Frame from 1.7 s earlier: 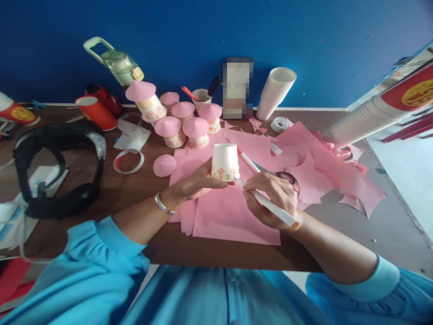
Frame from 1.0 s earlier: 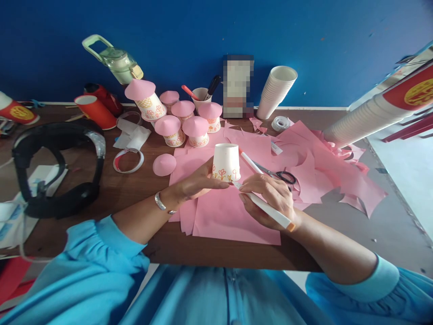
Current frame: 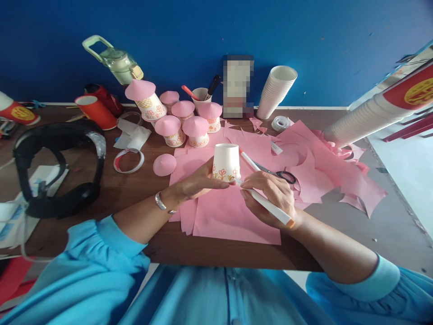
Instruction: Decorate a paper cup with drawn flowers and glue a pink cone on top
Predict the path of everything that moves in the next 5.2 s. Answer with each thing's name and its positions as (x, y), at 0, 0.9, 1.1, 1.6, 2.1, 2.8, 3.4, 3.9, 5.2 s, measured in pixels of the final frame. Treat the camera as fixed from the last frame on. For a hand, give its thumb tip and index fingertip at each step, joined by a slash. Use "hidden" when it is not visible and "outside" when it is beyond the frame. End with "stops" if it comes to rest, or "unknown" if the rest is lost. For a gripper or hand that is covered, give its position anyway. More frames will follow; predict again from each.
white marker with orange-yellow end: (267, 205) (267, 208) (265, 208) (263, 207) (263, 207) (277, 203) (272, 200) (267, 205) (273, 202)
left hand: (232, 187)/(238, 172) (233, 188)/(236, 171) (234, 188)/(238, 170) (237, 188)/(240, 163) (235, 190)/(239, 162) (232, 188)/(239, 166) (232, 186)/(237, 170) (233, 187)/(236, 172) (233, 184)/(238, 168)

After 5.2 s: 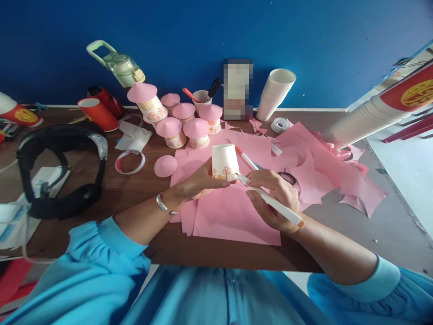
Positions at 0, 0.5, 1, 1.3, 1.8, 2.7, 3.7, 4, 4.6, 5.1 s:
white marker with orange-yellow end: (273, 202) (270, 207) (267, 204) (268, 201) (269, 203) (267, 206) (268, 205) (275, 207) (271, 211) (268, 209)
right hand: (248, 190)/(247, 188) (245, 191)/(243, 194) (245, 189)/(243, 192) (247, 186)/(245, 190) (247, 187)/(245, 193) (244, 188)/(242, 194) (246, 188)/(243, 195) (249, 191)/(246, 195) (248, 192)/(243, 197) (245, 192)/(241, 197)

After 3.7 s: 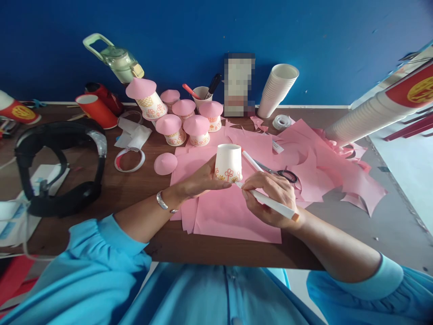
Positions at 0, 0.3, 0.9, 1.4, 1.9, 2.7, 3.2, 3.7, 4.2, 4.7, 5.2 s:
white marker with orange-yellow end: (269, 203) (276, 205) (273, 209) (269, 207) (275, 207) (269, 207) (268, 207) (275, 206) (268, 208) (273, 210) (278, 193)
left hand: (237, 185)/(240, 171) (234, 185)/(238, 170) (235, 188)/(239, 169) (235, 190)/(240, 169) (235, 190)/(236, 171) (236, 191)/(237, 172) (237, 193)/(239, 172) (234, 190)/(238, 161) (237, 192)/(240, 166) (233, 190)/(237, 163) (232, 178)/(240, 159)
right hand: (247, 186)/(244, 193) (251, 189)/(247, 193) (249, 190)/(245, 195) (246, 190)/(242, 195) (250, 188)/(245, 193) (247, 189)/(241, 193) (246, 189)/(242, 194) (248, 190)/(246, 193) (245, 190)/(238, 192) (249, 191)/(243, 195) (255, 180)/(252, 169)

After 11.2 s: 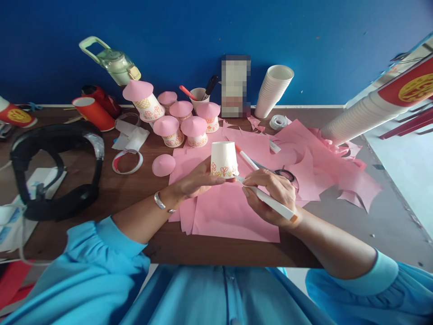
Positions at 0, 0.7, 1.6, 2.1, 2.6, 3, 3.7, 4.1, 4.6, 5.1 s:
white marker with orange-yellow end: (268, 200) (265, 200) (270, 202) (269, 204) (266, 204) (276, 191) (264, 194) (266, 203) stops
left hand: (229, 182)/(235, 171) (230, 181)/(236, 171) (229, 182)/(237, 170) (230, 183)/(237, 171) (231, 184)/(238, 170) (231, 182)/(236, 156) (235, 181)/(241, 166) (230, 179)/(236, 169) stops
right hand: (246, 185)/(244, 189) (245, 185)/(242, 188) (246, 186)/(246, 191) (245, 188)/(243, 191) (244, 188)/(243, 192) (252, 179)/(253, 169) (245, 184)/(242, 177) (243, 188)/(239, 190) stops

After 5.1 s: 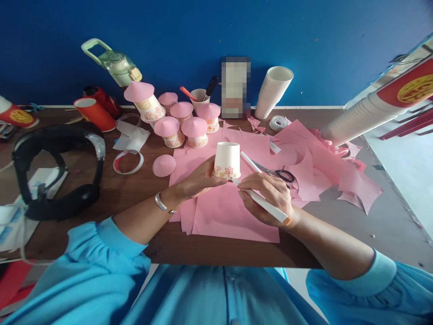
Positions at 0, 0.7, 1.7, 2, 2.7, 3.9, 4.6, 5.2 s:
white paper cup with drawn flowers: (227, 161) (228, 160) (228, 160) (228, 162) (229, 163) (222, 154) (224, 157) (221, 152)
white marker with orange-yellow end: (262, 203) (261, 202) (265, 203) (261, 202) (260, 203) (256, 178) (264, 186) (252, 136)
left hand: (233, 182)/(236, 170) (235, 181)/(236, 171) (235, 180)/(235, 171) (236, 181)/(234, 171) (235, 183)/(236, 168) (226, 170)/(235, 154) (226, 175)/(233, 159) (220, 165)/(227, 158)
right hand: (242, 189)/(238, 191) (240, 188)/(237, 190) (243, 187)/(241, 191) (241, 188)/(238, 191) (240, 190)/(236, 192) (237, 178)/(238, 170) (249, 183)/(238, 167) (253, 139)/(243, 139)

